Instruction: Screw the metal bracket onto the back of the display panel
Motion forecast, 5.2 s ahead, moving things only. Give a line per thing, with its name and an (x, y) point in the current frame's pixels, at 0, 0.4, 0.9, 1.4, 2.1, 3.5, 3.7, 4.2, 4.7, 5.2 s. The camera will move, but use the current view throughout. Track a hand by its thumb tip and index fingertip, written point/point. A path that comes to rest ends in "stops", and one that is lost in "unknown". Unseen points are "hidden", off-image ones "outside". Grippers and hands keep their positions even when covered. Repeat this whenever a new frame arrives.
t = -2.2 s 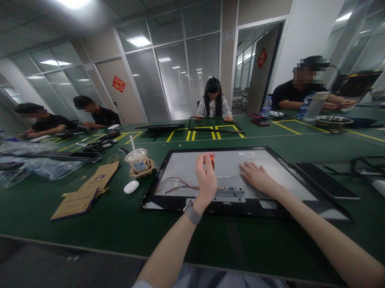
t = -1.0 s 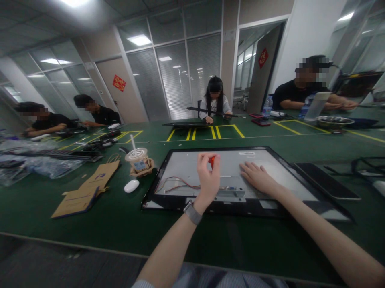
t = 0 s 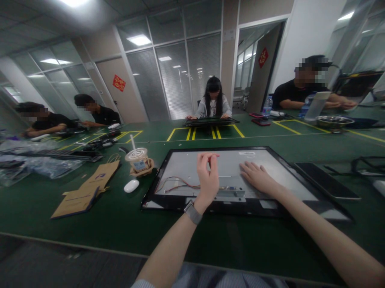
orange-handled screwdriver: (211, 162) (214, 162) (211, 161) (211, 162) (212, 161) (216, 163) (215, 163) (215, 162) (218, 163) (219, 162)
left hand: (213, 156)/(218, 158) (209, 155)/(216, 157) (214, 155)/(218, 157) (214, 155)/(219, 158) (210, 156)/(215, 155) (221, 158)/(224, 158) (220, 158)/(223, 159) (217, 158)/(223, 158) stops

